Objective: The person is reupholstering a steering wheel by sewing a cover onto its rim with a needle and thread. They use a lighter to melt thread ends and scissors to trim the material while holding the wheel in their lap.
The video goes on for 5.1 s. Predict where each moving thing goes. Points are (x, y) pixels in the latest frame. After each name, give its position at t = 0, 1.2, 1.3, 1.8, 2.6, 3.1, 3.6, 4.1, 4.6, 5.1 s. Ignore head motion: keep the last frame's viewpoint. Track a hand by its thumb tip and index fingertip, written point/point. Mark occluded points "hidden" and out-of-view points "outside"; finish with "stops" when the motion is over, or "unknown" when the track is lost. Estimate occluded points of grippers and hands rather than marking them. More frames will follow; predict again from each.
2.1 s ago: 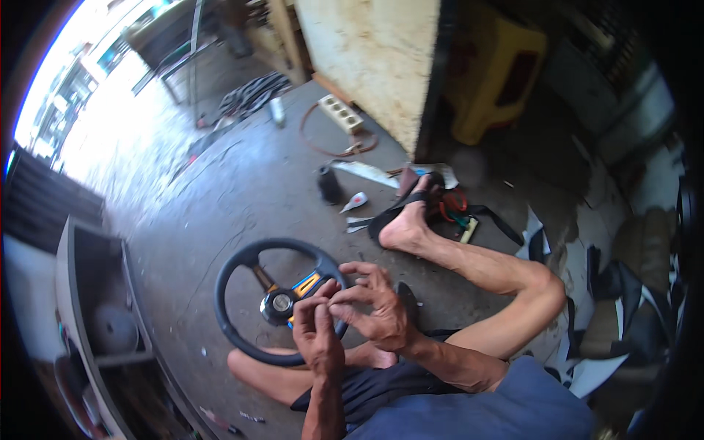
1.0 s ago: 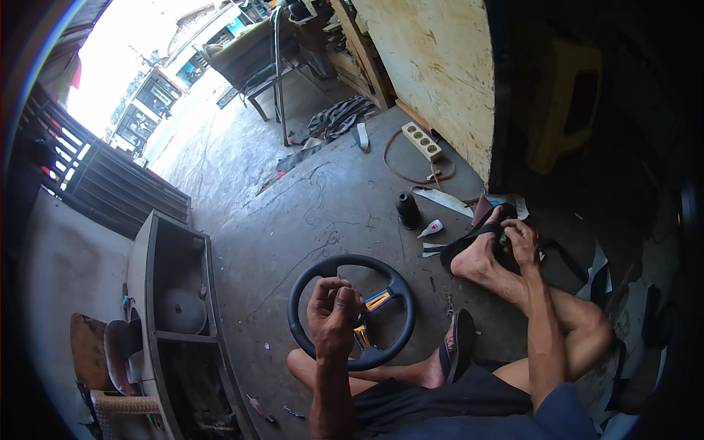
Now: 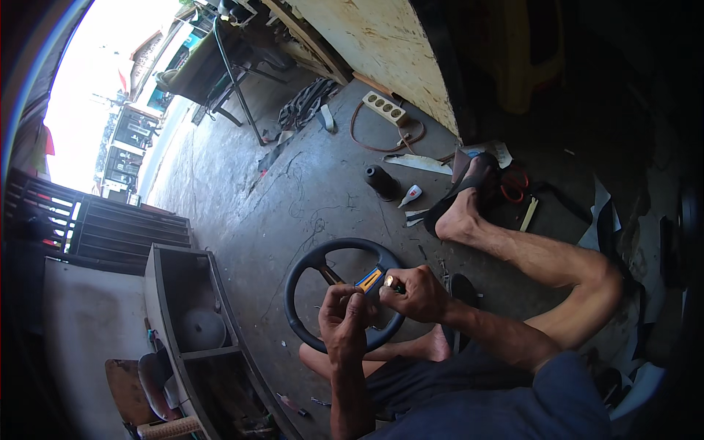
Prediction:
green lighter: (393, 283) (392, 290) (392, 290) (392, 291) (440, 253) (452, 272) stops
length of black thread: (364, 289) (368, 293) (369, 293) (369, 294) (347, 292) (361, 294) (369, 291) (375, 286) stops
left hand: (356, 294)/(358, 291) (360, 296)/(359, 294) (360, 296)/(359, 294) (358, 297)/(360, 294) (340, 297)/(344, 294) (346, 297)/(349, 293) (364, 298)/(361, 292) (370, 294)/(370, 286) (377, 294)/(375, 287) (376, 296)/(375, 289)
right hand: (380, 289)/(393, 293) (381, 298)/(393, 295) (381, 298)/(393, 296) (380, 297)/(390, 294) (433, 258)/(442, 255) (372, 298)/(367, 284) (377, 289)/(370, 288) (382, 286)/(379, 282) (385, 288)/(381, 285) (384, 290)/(381, 288)

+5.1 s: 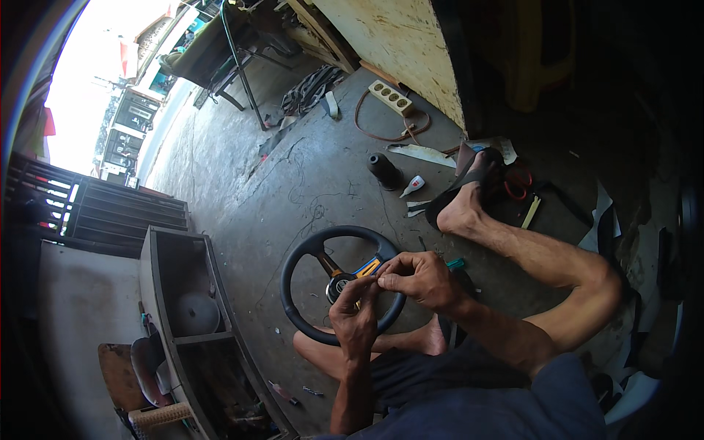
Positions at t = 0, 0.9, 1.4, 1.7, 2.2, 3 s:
sewing needle: (373, 277) (373, 278) (374, 277) (373, 278) (367, 274) (356, 267)
length of black thread: (378, 277) (378, 278) (378, 277) (377, 278) (400, 268) (361, 268)
left hand: (375, 285)/(374, 278) (375, 285)/(375, 279) (375, 286)/(374, 279) (376, 286)/(375, 279) (381, 294)/(386, 286) (350, 282)/(355, 271)
right hand: (384, 279)/(381, 277) (383, 279)/(381, 279) (383, 280)/(380, 278) (383, 277)/(380, 276) (415, 244)/(412, 246) (368, 273)/(363, 262)

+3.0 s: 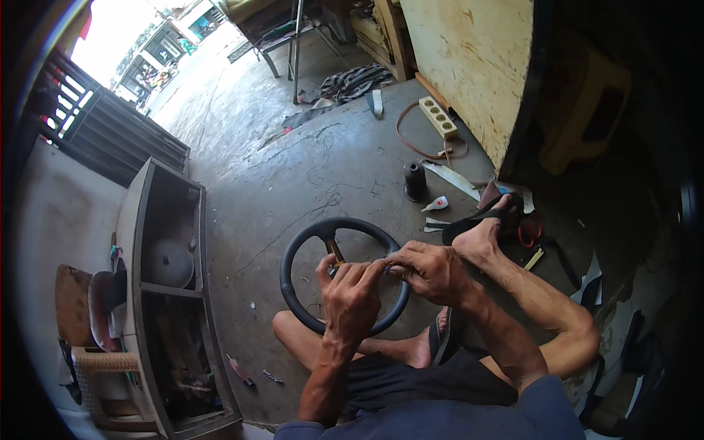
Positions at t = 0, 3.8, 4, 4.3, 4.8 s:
orange-handled scissors: (529, 232) (529, 232) (525, 229) (526, 219) (407, 243)
right hand: (395, 270)/(392, 259) (468, 217)/(470, 213) (520, 220)/(528, 205) (521, 219)/(527, 208) (391, 234)/(401, 251)

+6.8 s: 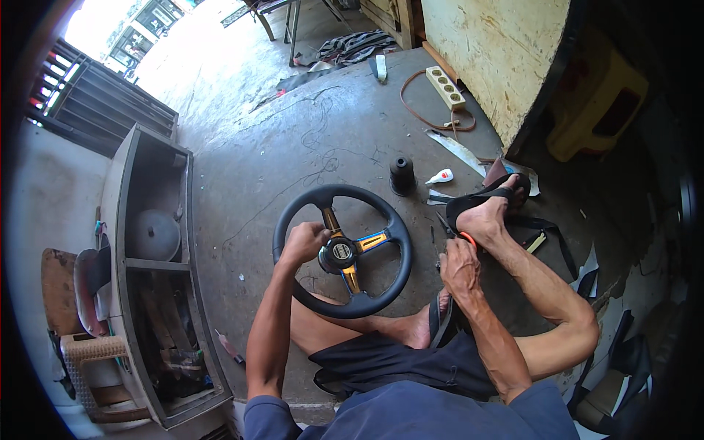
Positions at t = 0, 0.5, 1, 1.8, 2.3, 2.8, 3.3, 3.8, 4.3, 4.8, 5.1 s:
sewing needle: (328, 230) (353, 234) hidden hidden hidden hidden hidden hidden hidden hidden hidden
length of black thread: (319, 227) (351, 250) (285, 253) (311, 270) (386, 272) (383, 264) (373, 269) (377, 274) (370, 275) (374, 275) (375, 266)
left hand: (327, 235)/(323, 237) (344, 236)/(342, 250) (223, 252)/(235, 257) (270, 268)/(263, 257) (368, 277)/(371, 278) (375, 275)/(377, 262) (354, 268)/(361, 266) (370, 271)/(369, 265) (362, 266)/(365, 268) (367, 269)/(369, 279) (363, 266)/(367, 277)
right hand: (441, 253)/(446, 242) (361, 259)/(358, 246) (347, 266)/(345, 255) (358, 269)/(360, 264) (399, 264)/(400, 260) (389, 271)/(388, 267) (391, 265)/(387, 259) (381, 279)/(384, 275) (379, 282)/(381, 277) (384, 277)/(384, 270) (385, 275)/(385, 257)

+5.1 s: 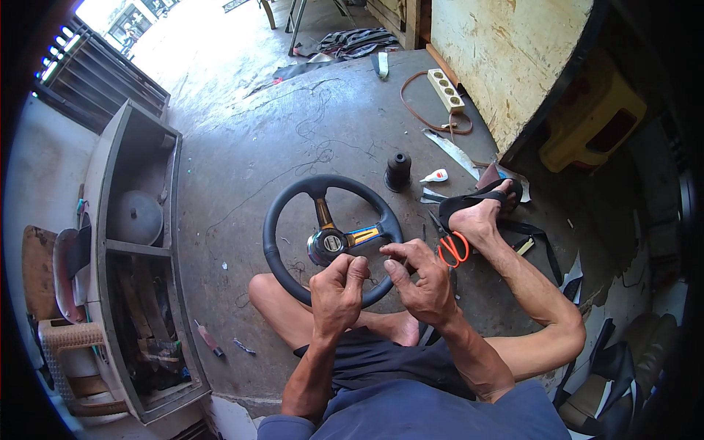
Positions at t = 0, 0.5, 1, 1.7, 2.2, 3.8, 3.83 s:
length of black thread: (374, 258) (378, 265) (380, 255) (326, 295) (240, 302) (312, 243) (315, 243)
left hand: (362, 258)/(364, 270) (371, 267)/(370, 268) (336, 259)/(339, 253) (306, 295)/(308, 290) (230, 297)/(227, 296) (283, 247)/(292, 238) (285, 246)/(297, 236)
right hand: (385, 268)/(386, 249) (384, 277)/(383, 267) (435, 258)/(433, 256) (393, 299)/(393, 297) (442, 321)/(438, 317) (322, 250)/(317, 241) (325, 250)/(320, 241)

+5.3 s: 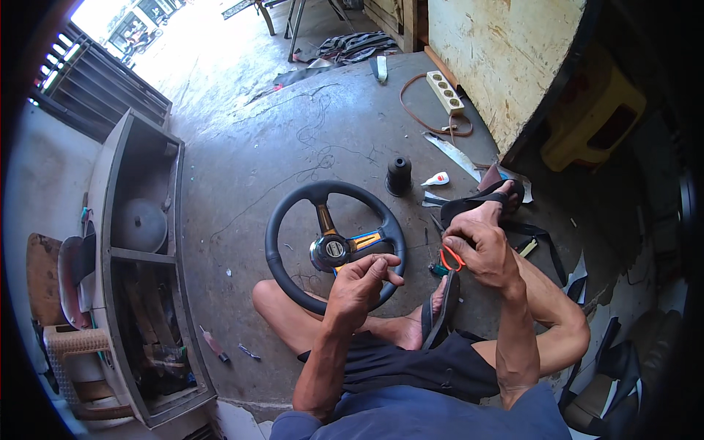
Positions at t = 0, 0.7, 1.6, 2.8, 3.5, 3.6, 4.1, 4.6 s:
length of black thread: (418, 253) (415, 252) (411, 257) (387, 254) stops
left hand: (382, 259)/(395, 258) (347, 248)/(366, 244) (376, 255)/(388, 254) (387, 258)/(390, 250) stops
right hand: (450, 239)/(449, 236) (469, 265)/(466, 271) (450, 262)/(444, 253) (391, 258)/(396, 254) stops

